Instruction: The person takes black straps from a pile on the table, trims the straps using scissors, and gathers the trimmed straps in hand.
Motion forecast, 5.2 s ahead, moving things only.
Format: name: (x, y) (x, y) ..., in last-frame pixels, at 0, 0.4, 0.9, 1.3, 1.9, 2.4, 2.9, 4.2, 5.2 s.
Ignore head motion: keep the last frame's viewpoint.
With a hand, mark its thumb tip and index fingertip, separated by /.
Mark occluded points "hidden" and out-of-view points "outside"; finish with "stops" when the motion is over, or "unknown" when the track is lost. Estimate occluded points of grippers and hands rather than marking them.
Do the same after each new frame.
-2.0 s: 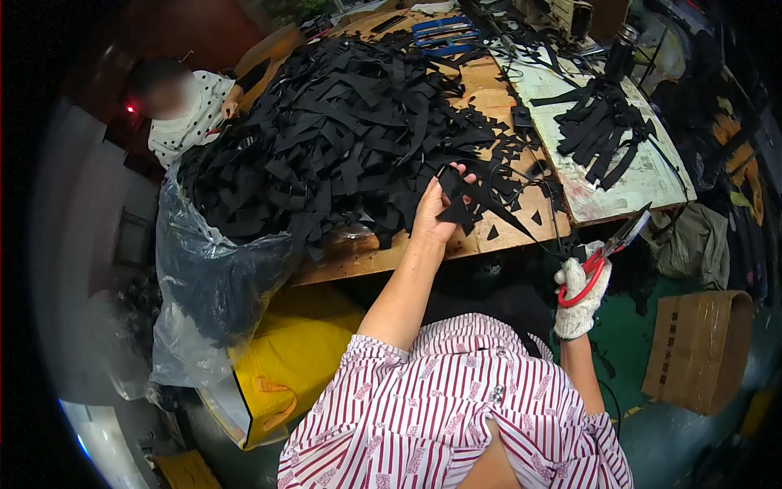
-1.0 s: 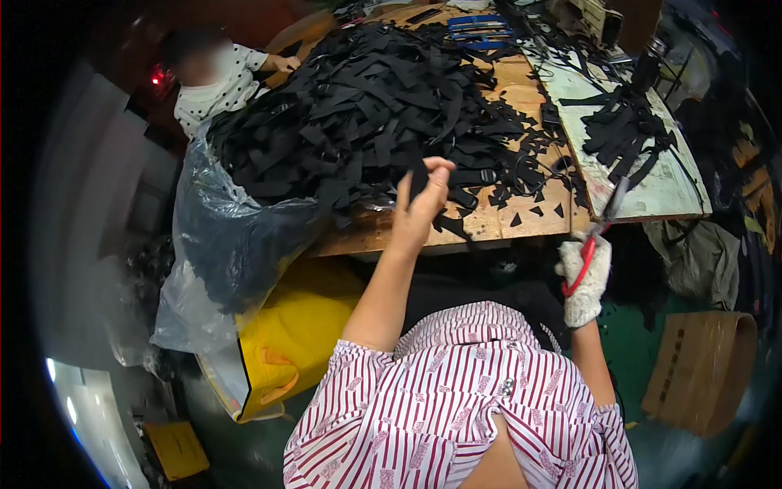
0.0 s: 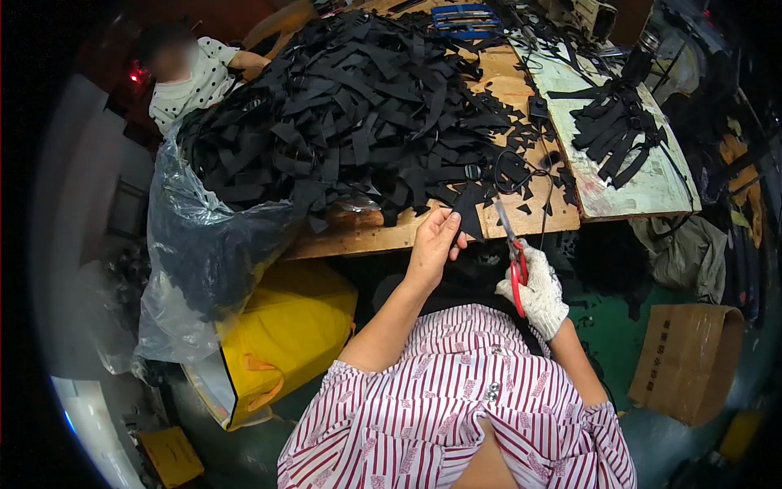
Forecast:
red-handled scissors: (513, 254) (505, 255) (507, 255) (506, 257) (503, 256) (502, 256) (503, 259) (507, 209) (502, 249)
bunch of black straps: (469, 218) (477, 220) (475, 219) (469, 218) (484, 231) (483, 234) (486, 244) (456, 206) (437, 212)
left hand: (457, 214)/(462, 222) (465, 219)/(469, 226) (462, 217)/(467, 223) (456, 215)/(462, 221) (474, 224)/(476, 234) (473, 233)/(476, 241) (478, 244)/(480, 252) (423, 170)/(443, 162) (370, 155)/(383, 140)
right hand: (498, 290)/(524, 246) (494, 292)/(517, 244) (495, 292)/(518, 245) (496, 295)/(518, 246) (491, 289)/(512, 250) (488, 289)/(511, 249) (491, 287)/(505, 263) (483, 232)/(492, 203) (495, 281)/(499, 257)

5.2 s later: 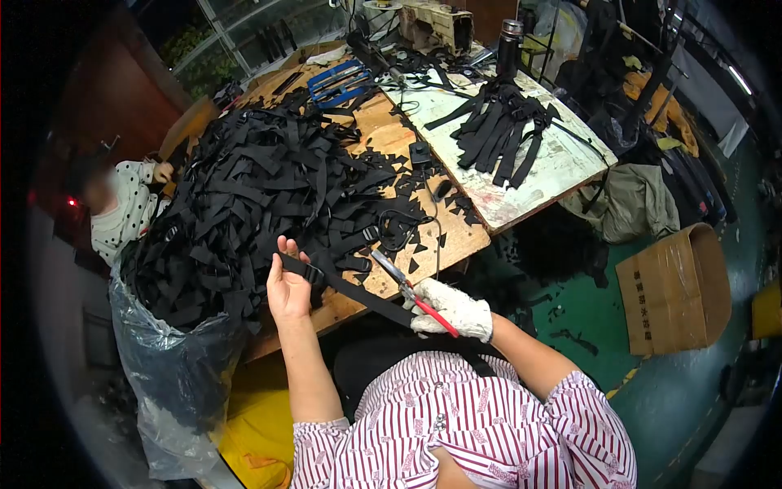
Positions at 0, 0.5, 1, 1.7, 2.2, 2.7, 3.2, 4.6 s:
red-handled scissors: (413, 296) (427, 283) (433, 281) (443, 282) (451, 279) (453, 271) (457, 270) (461, 270)
bunch of black straps: (342, 286) (338, 287) (336, 289) (326, 290) (328, 291) (333, 291) (338, 290) (293, 302)
right hand: (416, 327)/(413, 304) (424, 317)/(425, 299) (432, 311)/(431, 294) (439, 314)/(438, 290) (444, 308)/(444, 285) (446, 308)/(443, 277) (450, 305)/(449, 276) (446, 294)/(451, 278)

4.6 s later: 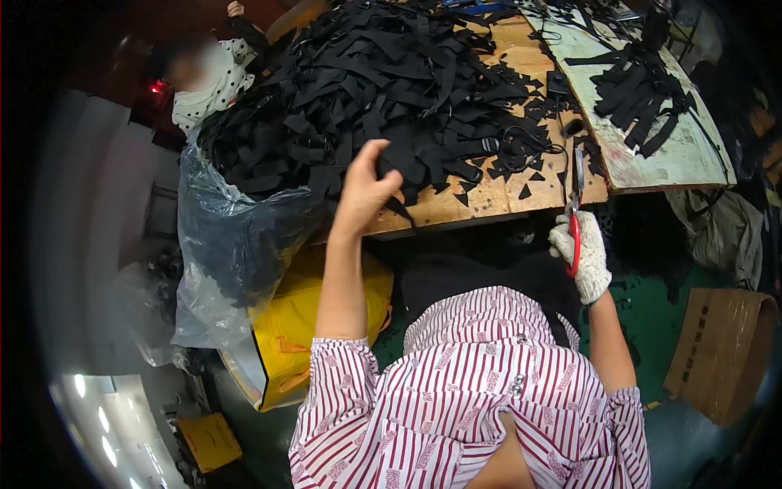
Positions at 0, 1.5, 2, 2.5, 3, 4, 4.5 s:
red-handled scissors: (575, 215) (530, 226) (539, 226) (538, 228) (552, 215) stops
bunch of black straps: (391, 189) (455, 182) (494, 193) (501, 196) (491, 203) (362, 187) (355, 168)
left hand: (393, 172)/(390, 146) (479, 172)/(481, 175) (508, 185)/(505, 194) (510, 195)/(506, 204) (499, 209)/(498, 212) (367, 171)/(350, 163) (350, 175)/(333, 152)
right hand: (553, 234)/(562, 220) (519, 257)/(539, 224) (524, 251)/(542, 229) (524, 251)/(536, 234) (537, 230)/(540, 224) stops

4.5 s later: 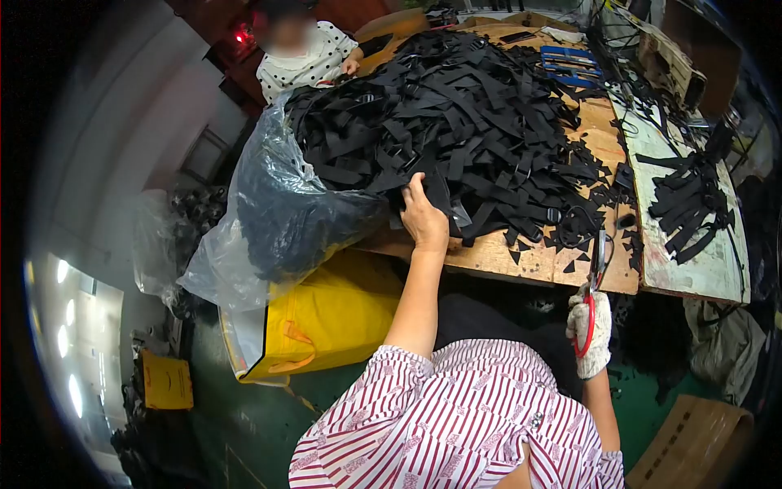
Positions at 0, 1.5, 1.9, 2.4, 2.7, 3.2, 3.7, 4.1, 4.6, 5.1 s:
red-handled scissors: (591, 293) (548, 292) (546, 294) (548, 296) (551, 297) (582, 288) (576, 292) (572, 294) (564, 293) (560, 294)
bunch of black straps: (434, 196) (501, 263) (508, 264) (513, 266) (523, 281) (501, 258) (392, 232) (366, 231) (394, 216) (422, 213)
left hand: (427, 200)/(420, 174) (509, 255)/(519, 265) (522, 258)/(526, 261) (527, 260)/(524, 272) (535, 273)/(530, 279) (519, 267)/(518, 254) (424, 216)/(422, 215) (378, 210)/(382, 205) (411, 203)/(412, 210) (429, 207)/(424, 204)
right hand: (575, 307)/(579, 294) (531, 318)/(552, 291) (531, 319)/(556, 287) (530, 323)/(556, 295) (534, 320)/(558, 291) (564, 301)/(572, 299) (560, 308)/(567, 301) (554, 313)/(564, 303) (545, 315)/(558, 305) (541, 314)/(554, 304)

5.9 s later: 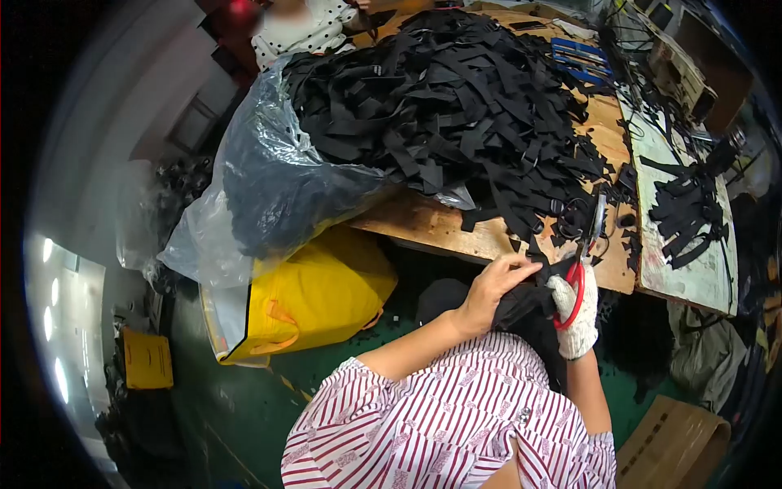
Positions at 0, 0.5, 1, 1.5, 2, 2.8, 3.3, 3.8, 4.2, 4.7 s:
red-handled scissors: (580, 263) (551, 278) (543, 288) (546, 292) (548, 298) (558, 284) (555, 184) (408, 80) (515, 115) (572, 193)
bunch of black straps: (525, 298) (482, 245) (502, 261) (510, 275) (520, 283) (489, 266) (462, 238) (431, 240) (451, 238) (525, 238)
left hand: (522, 295)/(535, 268) (506, 239)/(506, 240) (522, 254)/(515, 264) (518, 278)/(520, 268) (519, 287)/(524, 274) (508, 270)/(504, 266) (484, 247)/(484, 230) (449, 231)/(457, 242) (462, 228)/(461, 212) (526, 232)/(530, 208)
right hand: (549, 284)/(565, 272) (538, 306)/(549, 286) (526, 316)/(552, 281) (527, 316)/(548, 286) (532, 314)/(544, 295) (542, 308)/(549, 298) (534, 216)/(550, 195) (429, 106)/(432, 71) (495, 149)/(511, 129) (549, 223)/(559, 209)

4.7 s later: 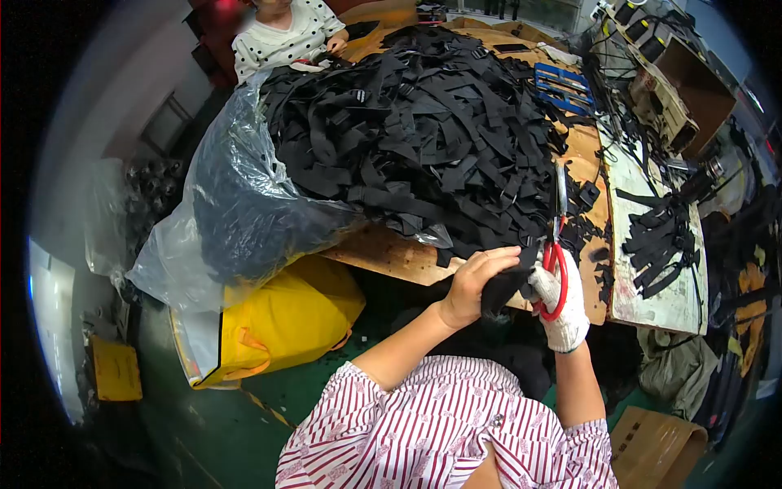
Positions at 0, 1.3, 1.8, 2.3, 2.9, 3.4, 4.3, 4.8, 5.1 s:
red-handled scissors: (555, 242) (510, 303) hidden hidden (494, 250) (524, 270) (512, 251) (537, 259) (516, 265)
bunch of black straps: (506, 286) (462, 274) hidden hidden hidden (400, 229) (424, 293) (409, 297) (469, 301)
left hand: (507, 280)/(513, 258) (475, 271)/(470, 260) unknown
right hand: (530, 271)/(540, 256) (495, 330)/(517, 305) unknown

